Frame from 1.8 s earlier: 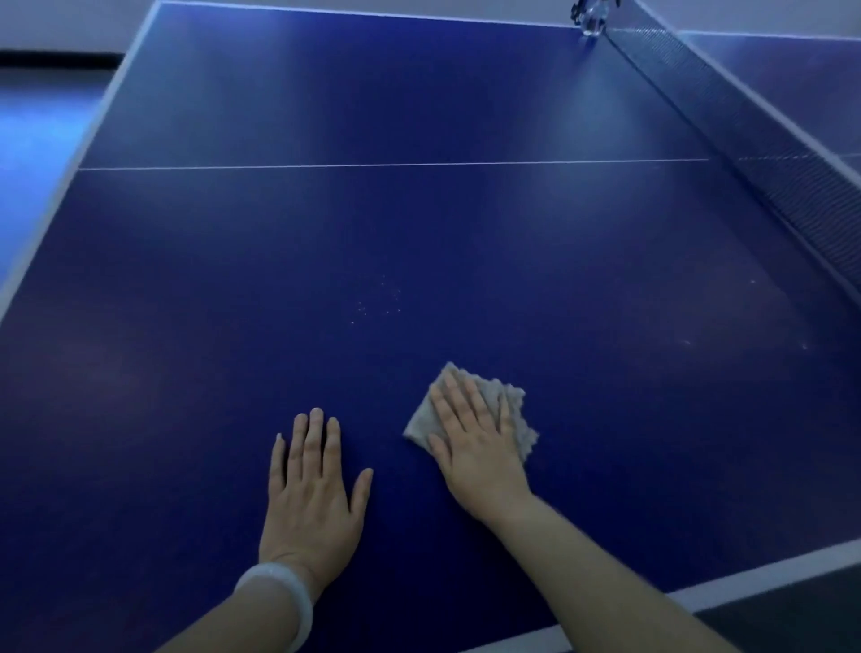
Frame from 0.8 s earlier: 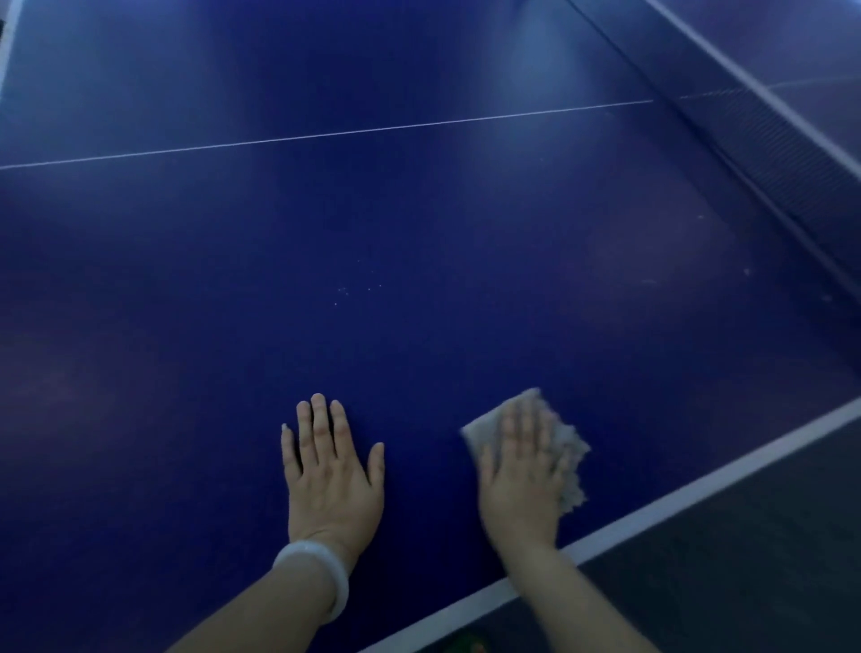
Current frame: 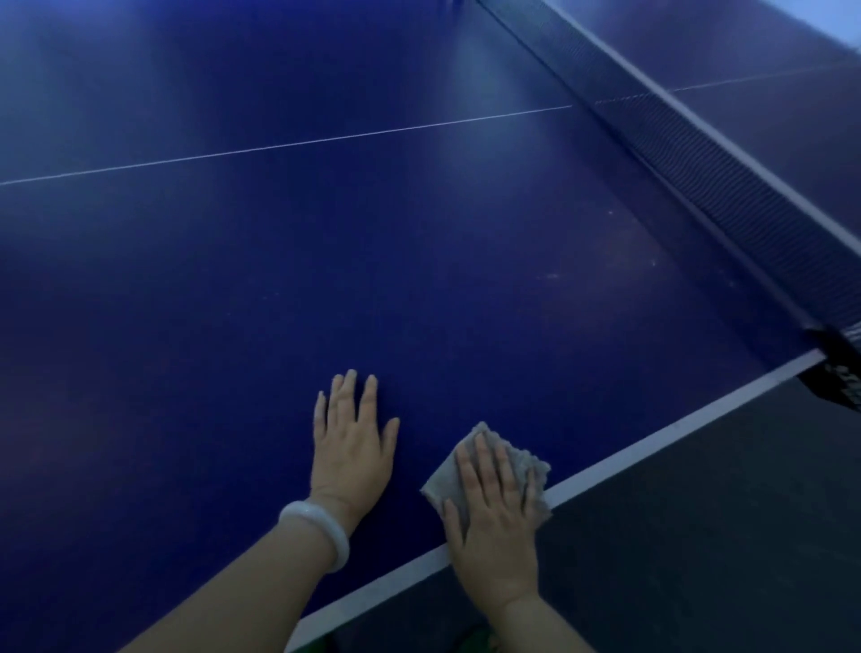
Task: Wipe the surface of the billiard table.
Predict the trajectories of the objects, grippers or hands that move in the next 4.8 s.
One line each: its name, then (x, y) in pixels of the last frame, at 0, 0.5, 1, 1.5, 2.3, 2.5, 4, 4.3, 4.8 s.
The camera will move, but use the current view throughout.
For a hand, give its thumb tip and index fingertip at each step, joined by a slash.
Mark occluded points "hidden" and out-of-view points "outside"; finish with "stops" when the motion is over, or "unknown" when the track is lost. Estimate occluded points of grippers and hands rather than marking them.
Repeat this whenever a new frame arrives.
gray cleaning cloth: (486, 481) (593, 415) (603, 374) (593, 329) (584, 351) (557, 395) (715, 376) (672, 366) (687, 348)
left hand: (394, 415)/(366, 374) (423, 404)/(376, 369) (418, 408)/(373, 383) (418, 410)/(374, 385) (420, 407)/(373, 379) (421, 401)/(375, 373) (586, 359)/(535, 336) stops
right hand: (450, 502)/(468, 449) (563, 416)/(577, 380) (576, 368)/(592, 338) (566, 320)/(584, 297) (556, 342)/(576, 316) (533, 415)/(527, 370) (697, 380)/(702, 352) (650, 376)/(650, 340) (667, 357)/(666, 323)

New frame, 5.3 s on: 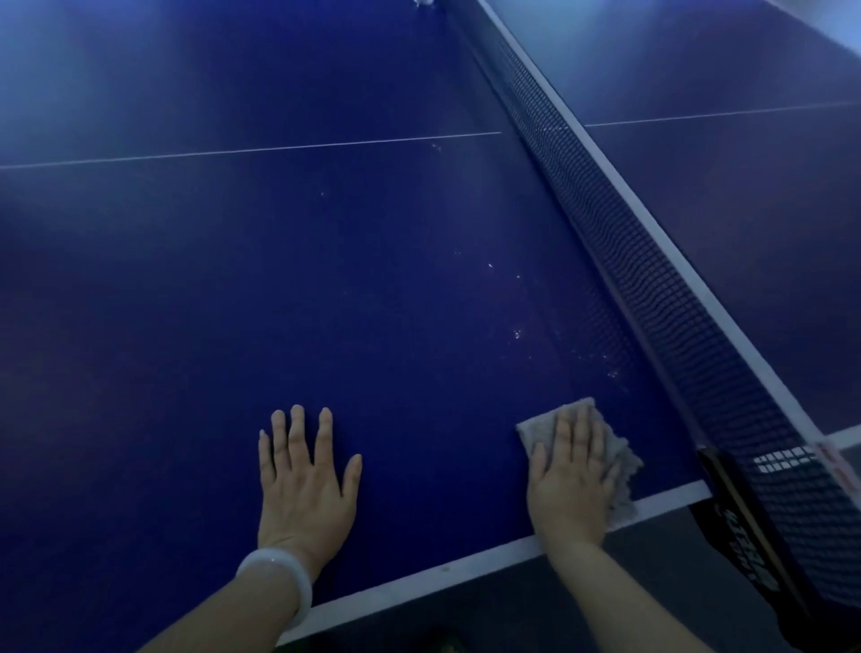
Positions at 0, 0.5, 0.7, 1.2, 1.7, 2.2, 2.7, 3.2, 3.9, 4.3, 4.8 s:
gray cleaning cloth: (580, 456) (566, 451) (567, 449) (636, 452) (644, 418) (583, 353) (578, 349) (556, 340) (593, 301) (549, 312) (536, 313)
left hand: (354, 455)/(320, 415) (392, 428)/(375, 399) (439, 374)/(412, 341) stops
right hand: (550, 443)/(577, 412) (532, 448)/(559, 409) (532, 447)/(559, 410) (598, 445)/(627, 416) (608, 406)/(630, 385) (555, 357)/(570, 323) (550, 359)/(556, 320) (530, 353)/(534, 312) (569, 302)/(584, 272) (525, 318)/(523, 284) (514, 328)/(509, 292)

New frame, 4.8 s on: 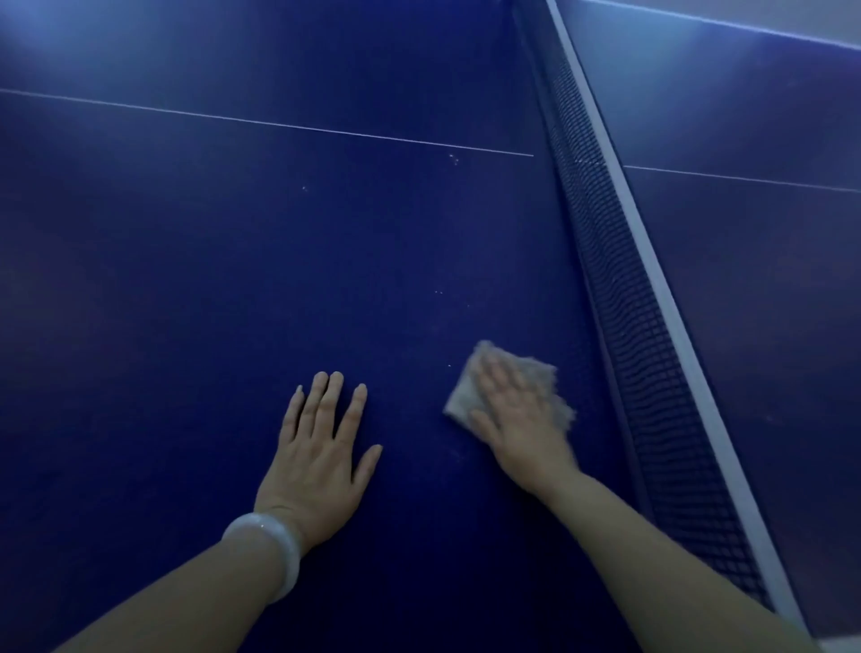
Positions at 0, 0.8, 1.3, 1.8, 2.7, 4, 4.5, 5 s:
gray cleaning cloth: (509, 394) (492, 513) (466, 504) (468, 382) (502, 282) (398, 191) (452, 230) (480, 299)
left hand: (375, 443)/(354, 389) (373, 444)/(354, 389) (368, 445)/(355, 391) (364, 439)/(354, 401) (396, 309)/(373, 285) (393, 314)/(371, 289) (392, 313)/(370, 290) (395, 310)/(373, 282)
right hand: (477, 406)/(484, 358) (453, 510)/(488, 463) (428, 497)/(470, 457) (435, 378)/(467, 341) (475, 278)/(494, 247) (371, 194)/(372, 167) (426, 231)/(433, 201) (453, 301)/(463, 269)

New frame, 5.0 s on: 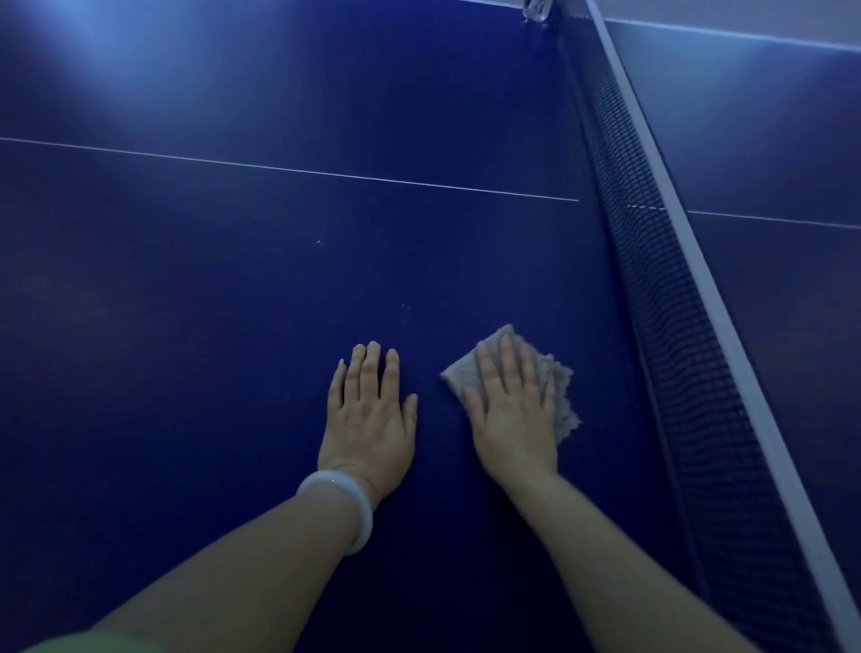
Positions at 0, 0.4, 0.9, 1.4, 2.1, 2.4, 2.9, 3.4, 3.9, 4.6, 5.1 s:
gray cleaning cloth: (511, 381) (507, 397) (510, 407) (515, 385) (330, 342) (483, 286) (293, 247) (395, 323) (483, 503) (344, 527) (324, 430)
left hand: (409, 393)/(387, 353) (410, 401)/(396, 353) (222, 443)/(186, 396) (222, 442)/(188, 398) (224, 442)/(193, 408) (225, 443)/(196, 411) (222, 439)/(195, 411) (225, 441)/(193, 409) (221, 445)/(192, 411) (207, 440)/(187, 400) (198, 442)/(189, 399)
right hand: (478, 383)/(492, 342) (469, 396)/(486, 353) (473, 393)/(502, 359) (473, 363)/(507, 337) (298, 361)/(293, 316) (446, 272)/(475, 252) (253, 248)/(264, 220) (354, 316)/(372, 280) (445, 487)/(482, 439) (298, 519)/(364, 464) (278, 433)/(325, 380)

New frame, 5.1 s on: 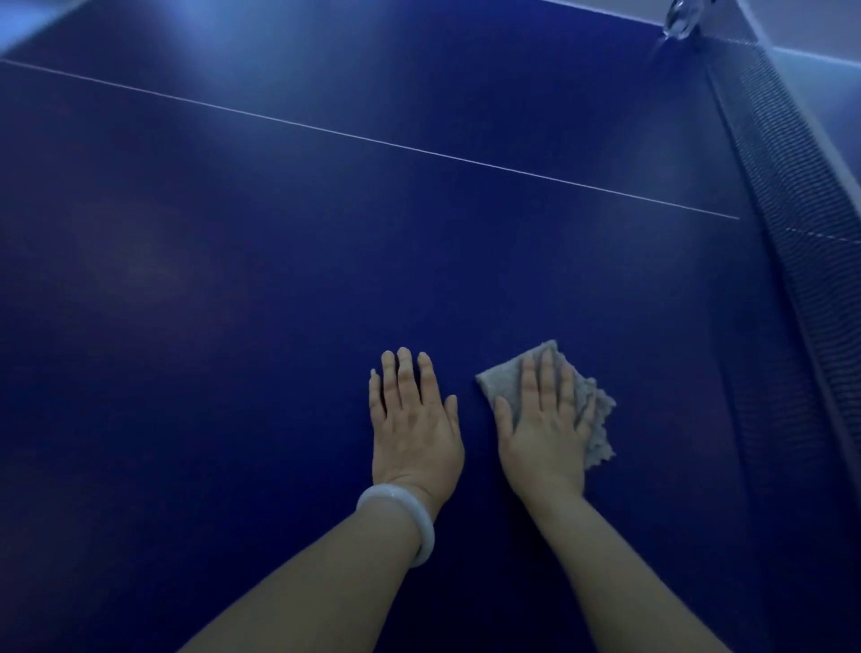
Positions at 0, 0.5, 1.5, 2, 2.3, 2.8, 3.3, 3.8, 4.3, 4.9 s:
gray cleaning cloth: (546, 399) (537, 368) (573, 400) (425, 444) (426, 441) (326, 382) (254, 328) (289, 273) (264, 172) (284, 253)
left hand: (450, 393)/(418, 356) (276, 424)/(229, 383) (275, 423)/(224, 383) (267, 424)/(224, 378) (149, 378)/(132, 339) (89, 348)/(60, 308) (104, 353)/(79, 337) (2, 287)/outside (23, 292)/(2, 271) (16, 286)/outside
right hand: (507, 396)/(540, 355) (492, 354)/(525, 321) (534, 385)/(562, 354) (378, 453)/(409, 405) (386, 439)/(419, 394) (286, 393)/(313, 352) (210, 339)/(244, 298) (254, 269)/(288, 239) (223, 162)/(256, 146) (245, 239)/(281, 218)

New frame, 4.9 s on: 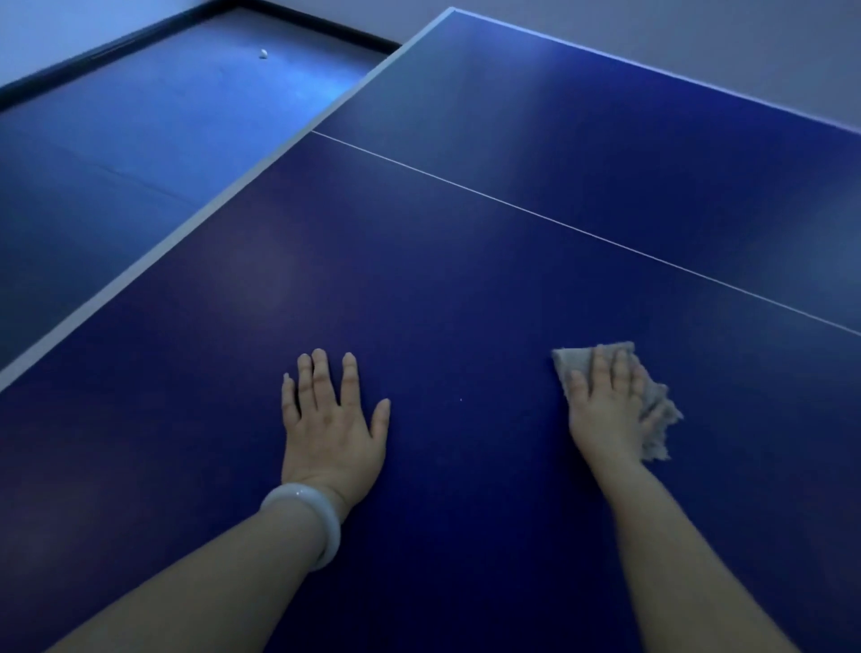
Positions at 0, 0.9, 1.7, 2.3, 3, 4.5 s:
gray cleaning cloth: (616, 394) (516, 490) (572, 601) outside outside outside
left hand: (383, 397)/(343, 350) (375, 401)/(346, 355) (255, 592)/(226, 522) (250, 593)/(215, 520) outside outside
right hand: (578, 372)/(602, 348) (470, 497)/(496, 444) (533, 632)/(532, 554) outside outside outside

